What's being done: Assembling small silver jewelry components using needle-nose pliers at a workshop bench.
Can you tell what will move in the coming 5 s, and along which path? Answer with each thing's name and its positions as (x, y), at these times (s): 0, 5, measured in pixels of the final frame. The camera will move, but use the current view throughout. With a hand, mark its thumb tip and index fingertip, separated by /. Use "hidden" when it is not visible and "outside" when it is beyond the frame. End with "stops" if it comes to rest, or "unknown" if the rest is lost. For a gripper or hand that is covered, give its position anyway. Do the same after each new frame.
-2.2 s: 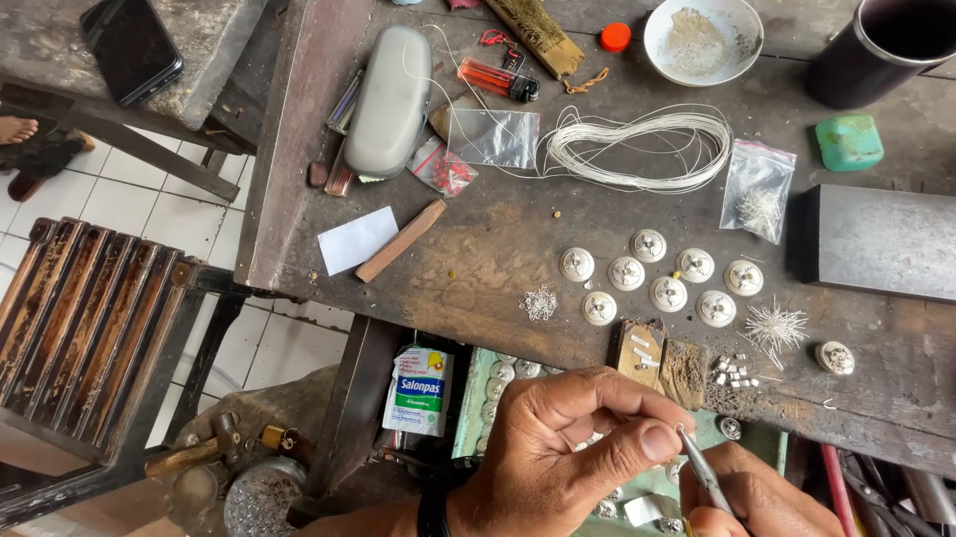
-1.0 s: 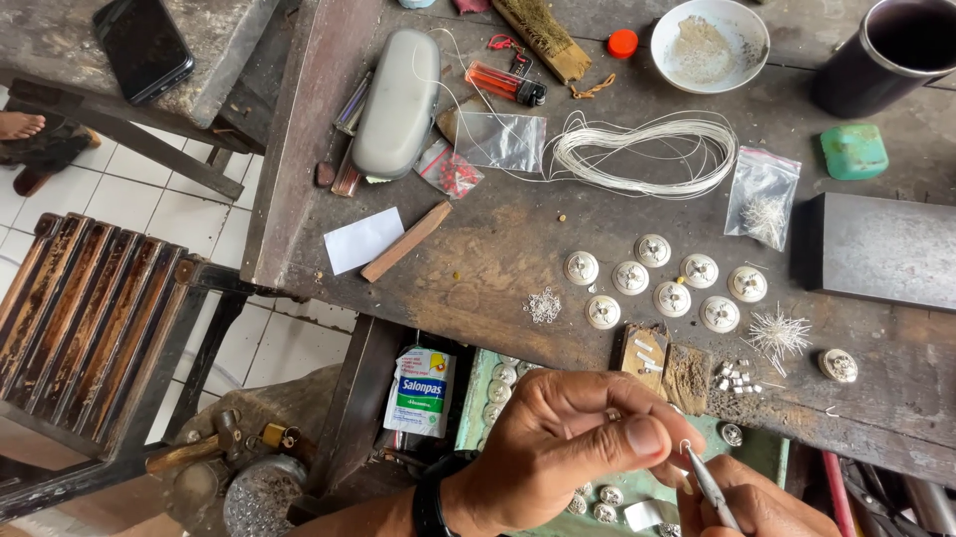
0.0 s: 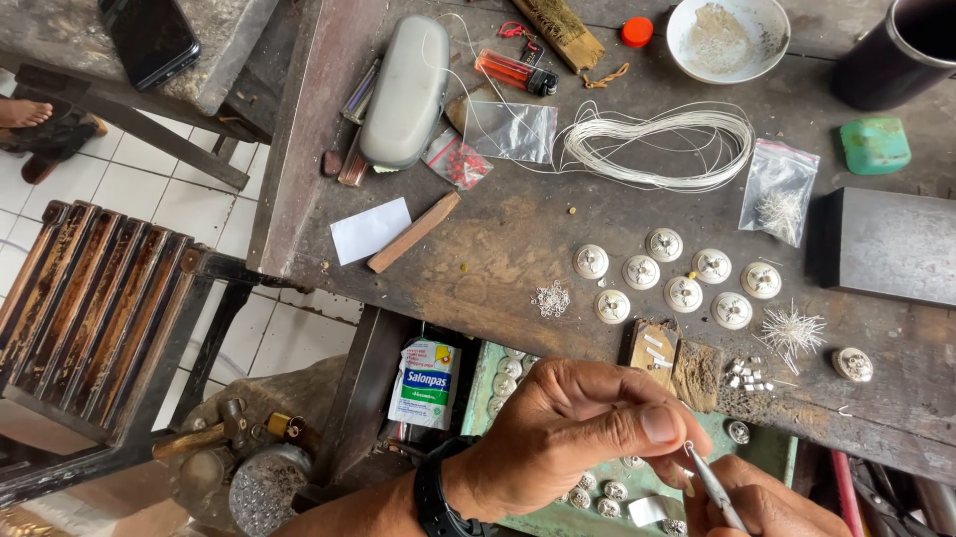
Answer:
left hand: (674, 422)/(703, 437) (656, 437)/(665, 425)
right hand: (696, 510)/outside (695, 505)/(679, 515)

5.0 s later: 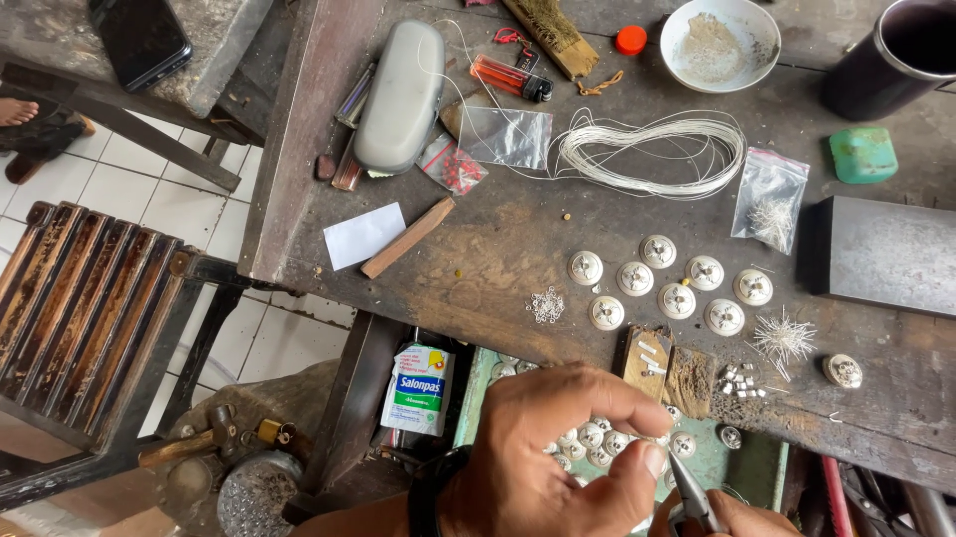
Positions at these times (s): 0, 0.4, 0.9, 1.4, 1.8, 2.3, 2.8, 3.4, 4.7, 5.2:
needle-nose pliers: (695, 501) (692, 496) (689, 489) (686, 482) (685, 463) (685, 462) (685, 465) (687, 467) (925, 442) outside
tiny silver wire loop: (665, 442) (662, 432) (657, 429) (660, 427) (658, 416) (656, 415) (653, 416) (657, 422) hidden hidden
left hand: (648, 441)/(657, 428) (653, 420)/(662, 436) (652, 419)/(653, 433) (648, 416)/(656, 429) (641, 406)/(650, 414) (644, 408)/(653, 414) (645, 396)/(660, 414) (648, 404)/(655, 418) (712, 415)/(711, 398) (894, 513)/(855, 414)

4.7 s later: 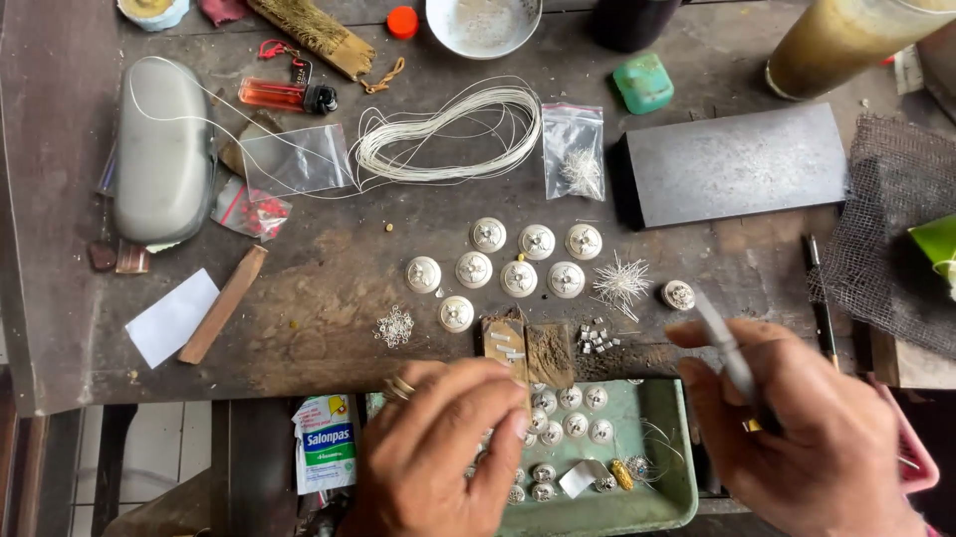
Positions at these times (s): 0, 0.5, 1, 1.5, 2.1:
needle-nose pliers: (732, 355) (866, 336) (887, 340) (888, 351) (883, 353)
left hand: (526, 406)/(522, 389) (713, 439)/(663, 352) (736, 417)/(720, 369) (742, 409)/(732, 370) (752, 413)/(770, 386)
right hand: (695, 367)/(711, 374) (809, 345)/(845, 392) (829, 353)/(881, 403) (840, 360)/(893, 412) (829, 365)/(887, 407)

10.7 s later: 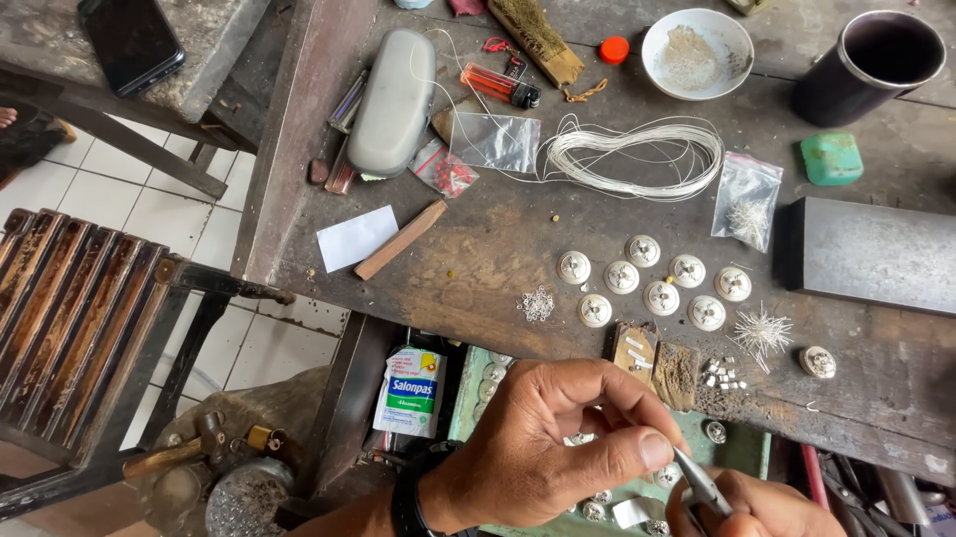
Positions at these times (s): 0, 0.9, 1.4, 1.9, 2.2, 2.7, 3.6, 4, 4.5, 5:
needle-nose pliers: (708, 494) (705, 467) (708, 484) (725, 502) (731, 501) (710, 481) (706, 481) (700, 481) (699, 484) (691, 487)
tiny silver wire loop: (674, 449) (672, 425) (662, 441) (670, 458) (678, 457) (677, 432) (677, 431) (670, 438) (668, 440) (660, 442)
left hand: (664, 447)/(667, 440) (666, 431)/(682, 424) (662, 433)/(668, 429) (671, 441)/(700, 453) (673, 453)/(696, 449) (674, 436)/(688, 428) (670, 445)/(678, 431) (658, 427)/(680, 426) (659, 427)/(680, 430) (648, 416)/(667, 432)
right hand: (726, 512)/outside (691, 480)/(716, 476) (723, 491)/outside (742, 512)/outside (736, 510)/outside (702, 494)/outside (707, 516)/outside (686, 483)/outside (674, 492)/outside (672, 497)/outside

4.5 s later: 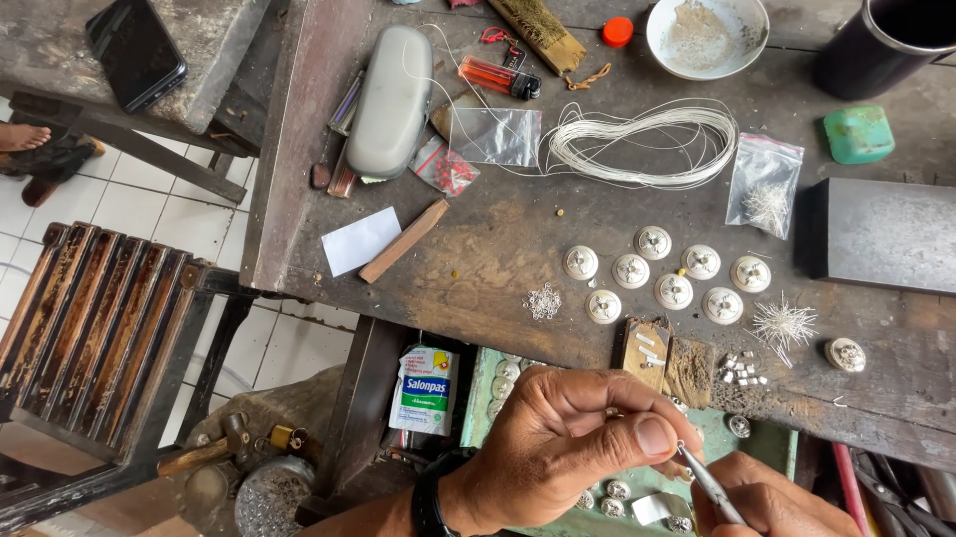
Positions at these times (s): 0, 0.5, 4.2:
tiny silver wire loop: (680, 443) (669, 447) (653, 434)
left hand: (665, 434)/(688, 436) (653, 422)/(674, 439) (643, 425)/(665, 416)

